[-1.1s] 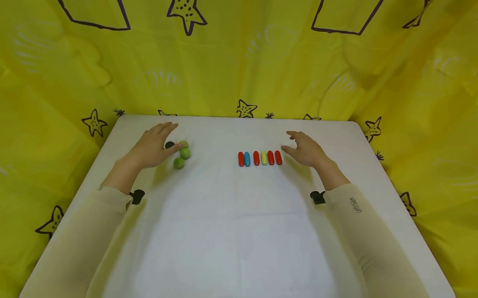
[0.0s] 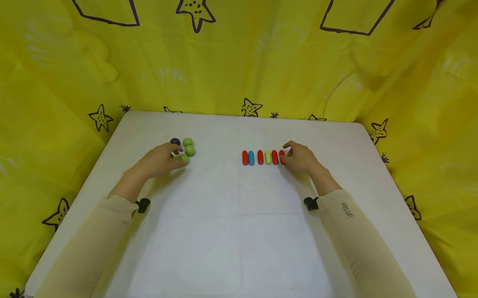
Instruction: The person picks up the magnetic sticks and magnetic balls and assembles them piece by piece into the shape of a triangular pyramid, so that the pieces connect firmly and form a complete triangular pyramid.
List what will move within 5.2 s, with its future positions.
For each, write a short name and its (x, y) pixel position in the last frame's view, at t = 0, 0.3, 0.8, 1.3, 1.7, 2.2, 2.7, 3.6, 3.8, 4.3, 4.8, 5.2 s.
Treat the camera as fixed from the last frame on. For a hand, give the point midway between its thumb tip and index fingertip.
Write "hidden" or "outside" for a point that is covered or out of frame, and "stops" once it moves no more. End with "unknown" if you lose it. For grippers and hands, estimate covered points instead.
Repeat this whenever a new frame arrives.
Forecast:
green magnetic ball: (183, 159) (183, 159) (183, 159) (185, 157) (191, 154) (205, 150) (217, 148) (230, 150) (232, 152) (234, 153) stops
red magnetic stick: (282, 156) (282, 156) (283, 155) (285, 152) (282, 150) (271, 149) (261, 149) (250, 155) stops
left hand: (187, 158) (187, 161) (187, 160) (189, 158) (196, 155) (210, 152) (223, 149) (235, 152) (237, 152) (240, 153) stops
right hand: (286, 153) (287, 155) (288, 155) (289, 152) (285, 151) (274, 150) (264, 151) (252, 157) (251, 158) (249, 159) (250, 156) (251, 155)

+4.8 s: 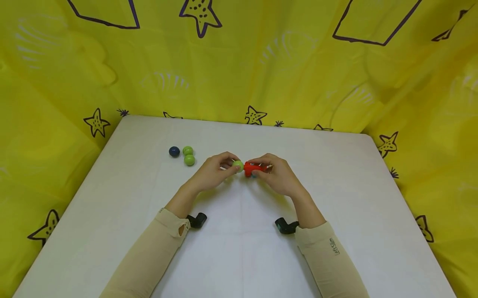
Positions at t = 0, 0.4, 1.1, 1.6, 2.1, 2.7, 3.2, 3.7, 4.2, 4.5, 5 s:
red magnetic stick: (252, 168) (252, 168) (249, 165) (247, 160) (247, 158) (247, 155) (248, 155) (249, 155) (249, 154) stops
red magnetic stick: (279, 170) (279, 170) (279, 170) (279, 170) (278, 169) (279, 167) (280, 164) (271, 164) (260, 166) (256, 170) (251, 173)
right hand: (254, 168) (255, 167) (261, 162) (279, 157) (282, 164) (282, 168) (283, 165) (273, 164) (262, 169) (258, 171) (252, 174)

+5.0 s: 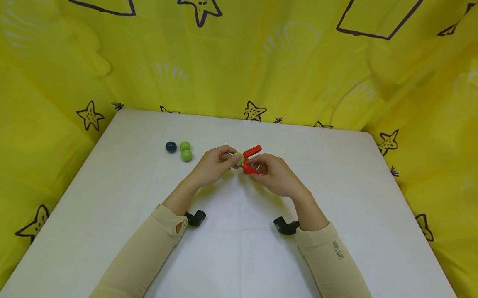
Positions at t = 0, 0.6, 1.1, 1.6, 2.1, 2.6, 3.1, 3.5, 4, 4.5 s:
green magnetic ball: (239, 159) (240, 160) (241, 162) (245, 168) (245, 168) (245, 164) (247, 163) (254, 161) (259, 159) (258, 160)
red magnetic stick: (252, 151) (253, 152) (248, 148) (239, 154) (239, 154) (235, 151) (237, 153) (243, 150) (248, 148) (247, 148)
red magnetic stick: (251, 170) (251, 170) (255, 165) (259, 160) (259, 159) (257, 151) (259, 153) (265, 147) (270, 146) (269, 146)
left hand: (244, 157) (245, 158) (246, 160) (250, 169) (250, 168) (249, 164) (250, 164) (236, 151) (202, 151) (189, 153)
right hand: (252, 171) (250, 171) (256, 165) (260, 156) (260, 156) (251, 159) (248, 159) (257, 156) (261, 155) (260, 154)

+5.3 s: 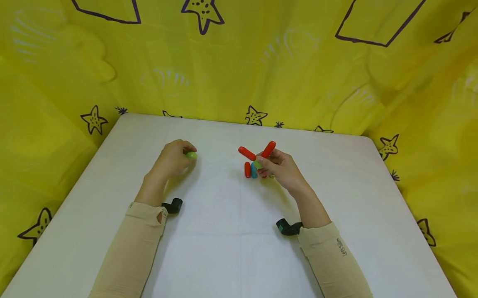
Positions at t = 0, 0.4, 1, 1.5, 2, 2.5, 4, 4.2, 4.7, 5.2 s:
green magnetic ball: (258, 164) (260, 165) (260, 165) (261, 164) (260, 164) (261, 164) (262, 169) (261, 173) (258, 187) (256, 188)
green magnetic ball: (191, 155) (203, 151) (221, 152) (226, 155) (229, 157) (231, 157) (231, 166) (232, 170) (230, 187) (229, 186)
red magnetic stick: (247, 153) (246, 155) (245, 159) (246, 160) (245, 160) (246, 160) (246, 168) (246, 172) (244, 188) (242, 188)
red magnetic stick: (268, 150) (267, 150) (264, 149) (263, 148) (262, 148) (262, 148) (260, 155) (258, 159) (255, 174) (253, 175)
left hand: (197, 155) (210, 150) (226, 150) (231, 152) (232, 154) (234, 155) (237, 168) (237, 172) (234, 190) (234, 188)
right hand: (261, 158) (260, 159) (260, 160) (261, 160) (261, 160) (262, 160) (262, 168) (262, 172) (259, 189) (259, 190)

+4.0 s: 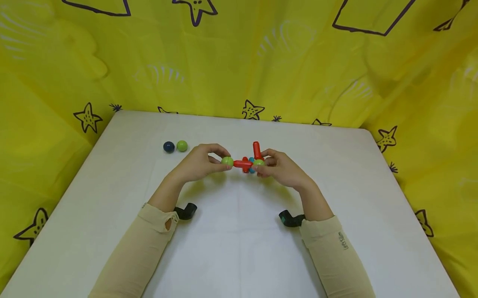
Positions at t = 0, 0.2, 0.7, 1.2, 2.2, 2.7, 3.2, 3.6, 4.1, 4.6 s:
green magnetic ball: (259, 165) (258, 168) (256, 183) (254, 183) stops
green magnetic ball: (227, 162) (228, 166) (227, 183) (226, 182) (225, 184) (225, 184) (224, 187) (223, 190) (223, 193) (224, 195)
green magnetic ball: (181, 146) (181, 146) (181, 146) (181, 146) (184, 146) (186, 150) (199, 151) (215, 158) (223, 162) (224, 163)
red magnetic stick: (243, 164) (243, 168) (241, 184) (240, 184) (240, 185) (240, 185) (238, 186) stops
red magnetic stick: (257, 151) (256, 154) (252, 170) (251, 171) (250, 171) (251, 171) (248, 172) (246, 172) (245, 171) (242, 172)
left hand: (233, 164) (234, 168) (231, 186) (231, 184) (188, 146) (190, 149) (205, 150) (223, 158) (230, 163) (231, 163)
right hand: (260, 164) (259, 167) (257, 184) (257, 186) (257, 186) (257, 186) (257, 188) (254, 187) (253, 184) (251, 183)

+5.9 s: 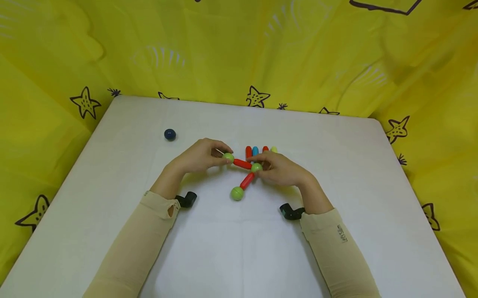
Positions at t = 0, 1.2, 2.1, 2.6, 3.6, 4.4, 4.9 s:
green magnetic ball: (229, 158) (225, 166) stops
yellow magnetic stick: (274, 150) (274, 150) (274, 150) (274, 150) (278, 153) (246, 163) (235, 177)
left hand: (235, 159) (231, 166) (230, 169) stops
right hand: (255, 168) (255, 169) (260, 166) (276, 149) (280, 151) (248, 163) (235, 176)

